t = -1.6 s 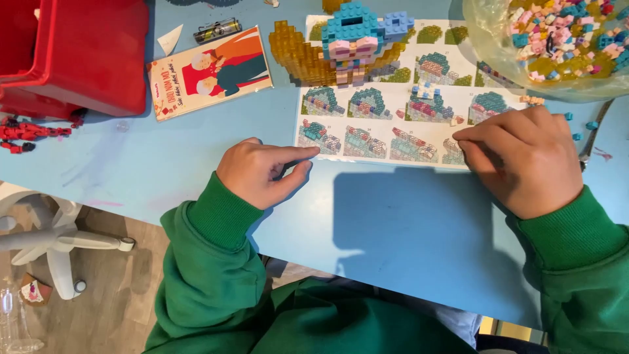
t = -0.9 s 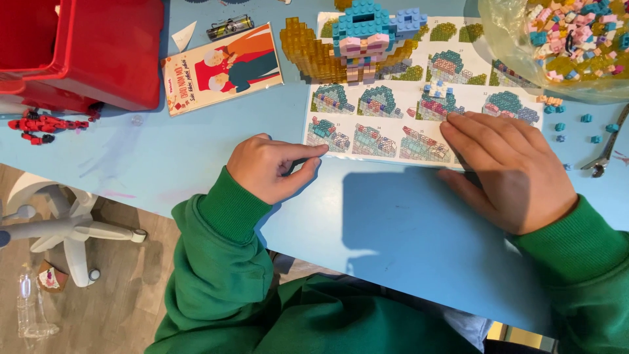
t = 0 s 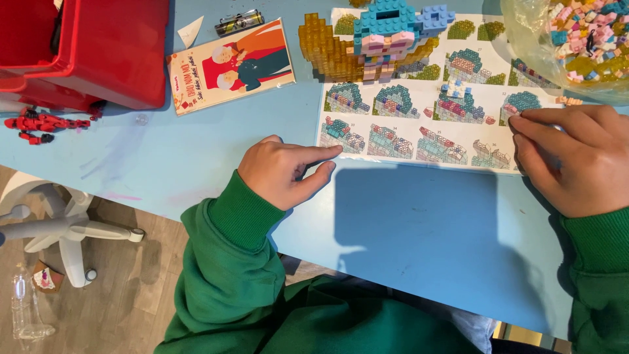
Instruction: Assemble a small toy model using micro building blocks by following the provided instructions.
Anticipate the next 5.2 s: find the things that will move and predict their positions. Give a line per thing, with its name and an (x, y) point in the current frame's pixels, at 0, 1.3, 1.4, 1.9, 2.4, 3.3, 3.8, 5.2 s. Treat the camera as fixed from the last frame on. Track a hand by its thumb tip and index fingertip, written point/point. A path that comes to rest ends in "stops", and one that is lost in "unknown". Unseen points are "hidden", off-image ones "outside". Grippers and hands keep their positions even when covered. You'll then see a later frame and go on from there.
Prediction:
left hand: (329, 165)/(338, 153) (425, 154)/(432, 150) (419, 154)/(429, 149) (410, 148)/(421, 142) (407, 153)/(415, 149) (406, 158)/(415, 155) (405, 162)/(413, 157) (420, 188)/(428, 187)
right hand: (517, 139)/(514, 117) (521, 146)/(515, 135) (522, 131)/(518, 118) (480, 101)/(484, 99) (473, 96)/(481, 79) (509, 82)/(495, 80) (518, 112)/(506, 107) (521, 83)/(510, 80)

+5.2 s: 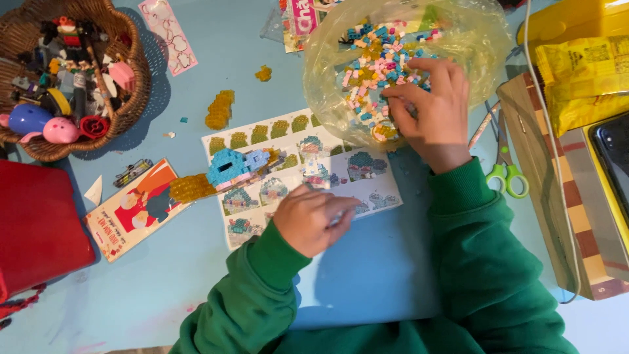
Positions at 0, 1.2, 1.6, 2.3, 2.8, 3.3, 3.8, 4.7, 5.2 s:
left hand: (352, 212)/(359, 206) (363, 233)/(369, 223) (325, 197)/(329, 186) (324, 202)/(340, 187) (327, 200)/(337, 186) (327, 201)/(334, 188) (326, 202)/(331, 188) (326, 200)/(330, 188) (335, 202)/(331, 191)
right hand: (395, 93)/(387, 92) (391, 101)/(402, 104) (336, 196)/(337, 187) (338, 201)/(344, 198) (343, 197)/(345, 194) (421, 151)/(412, 142) (409, 145)/(405, 138) (350, 195)/(348, 192) (347, 194)/(347, 187)

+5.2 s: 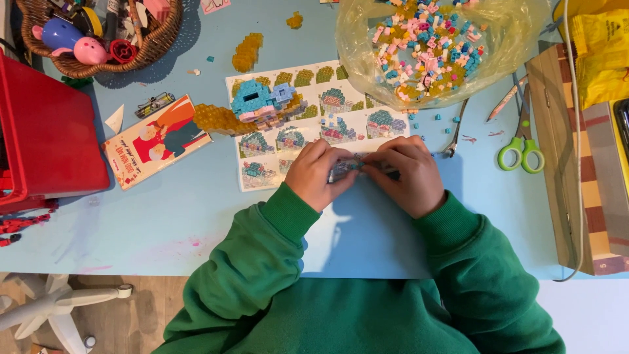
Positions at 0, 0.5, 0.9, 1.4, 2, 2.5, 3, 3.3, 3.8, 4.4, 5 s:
small blue brick: (359, 166) (359, 164) (359, 162) (364, 131) (363, 131) (364, 127) stops
left hand: (352, 171)/(350, 159) (350, 166)/(353, 161) (350, 165)/(351, 162) (356, 135)/(359, 132) (355, 135)/(360, 129) (358, 128)/(360, 124) (358, 127)/(361, 125) (357, 129)/(355, 125) (359, 129)/(359, 122) stops
right hand: (366, 163)/(366, 156) (366, 167)/(368, 160) (366, 165)/(368, 159) (372, 132)/(370, 126) (371, 131)/(368, 127) (370, 122)/(370, 122) (380, 137)/(372, 133) (466, 108)/(470, 95) (486, 107)/(476, 91) (478, 102)/(472, 90) (479, 108)/(476, 96)

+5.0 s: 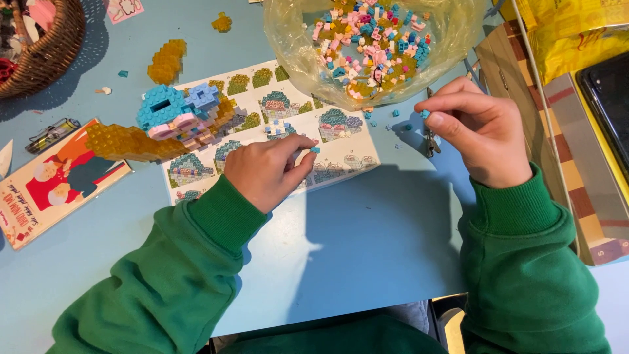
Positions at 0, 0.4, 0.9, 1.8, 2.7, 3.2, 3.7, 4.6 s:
small blue brick: (314, 149) (318, 147) (316, 149) (311, 153) hidden hidden hidden (300, 156)
tiny blue block: (425, 114) (344, 154) (309, 150) (314, 151) (311, 152) (311, 153) (303, 154) hidden
left hand: (309, 155)/(309, 147) (315, 156)/(313, 135) (308, 164)/(309, 154) (302, 154)/(298, 156) (301, 154)/(298, 156) (301, 155)/(297, 158) (299, 160)/(295, 154) (206, 220)/(190, 199)
right hand: (427, 118)/(421, 106) (344, 159)/(352, 149) (311, 154)/(320, 148) (326, 150)/(320, 145) (321, 153)/(317, 144) (323, 150)/(318, 145) (318, 147)/(320, 156) (311, 156)/(302, 150)

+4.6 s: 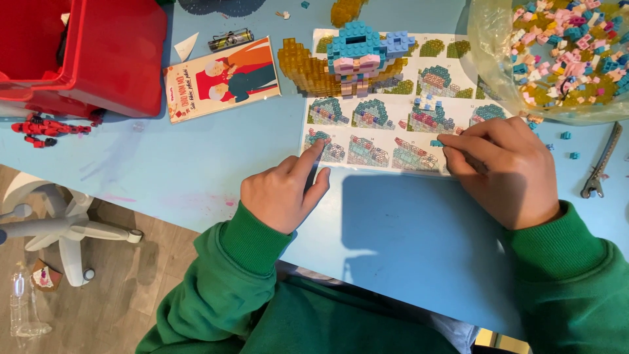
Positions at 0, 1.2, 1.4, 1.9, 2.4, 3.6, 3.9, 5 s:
tiny blue block: hidden hidden hidden hidden hidden (547, 132) (514, 148) (477, 154)
tiny blue block: hidden hidden hidden hidden hidden hidden (589, 156) (575, 156)
right hand: (449, 148)/(445, 138) (447, 153)/(448, 135) (568, 123)/(568, 110) (538, 145)/(539, 127) (547, 141)/(548, 133) (562, 133)/(576, 122) (531, 147)/(542, 140) (585, 166)/(583, 151)

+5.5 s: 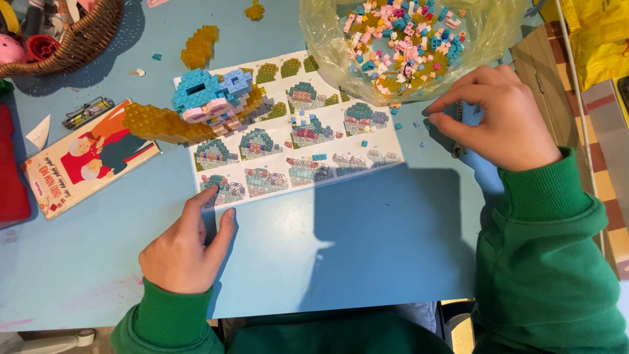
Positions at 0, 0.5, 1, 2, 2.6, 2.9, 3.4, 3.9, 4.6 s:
tiny blue block: hidden hidden hidden hidden hidden hidden (399, 43) (358, 88) (305, 163)
left hand: (226, 211)/(212, 191) (223, 213)/(210, 191) (223, 212)/(209, 189) (222, 216)/(210, 195) (221, 218)/(209, 197) (221, 217)/(210, 196) (220, 218)/(209, 197) (223, 220)/(217, 200) (276, 190)/(283, 177)
right hand: (434, 117)/(433, 106) (396, 30)/(395, 25) (405, 28)/(404, 24) (404, 45)/(396, 35) (414, 108)/(412, 103) (417, 38)/(406, 37) (401, 42)/(409, 37) (361, 92)/(374, 83) (314, 166)/(310, 158)

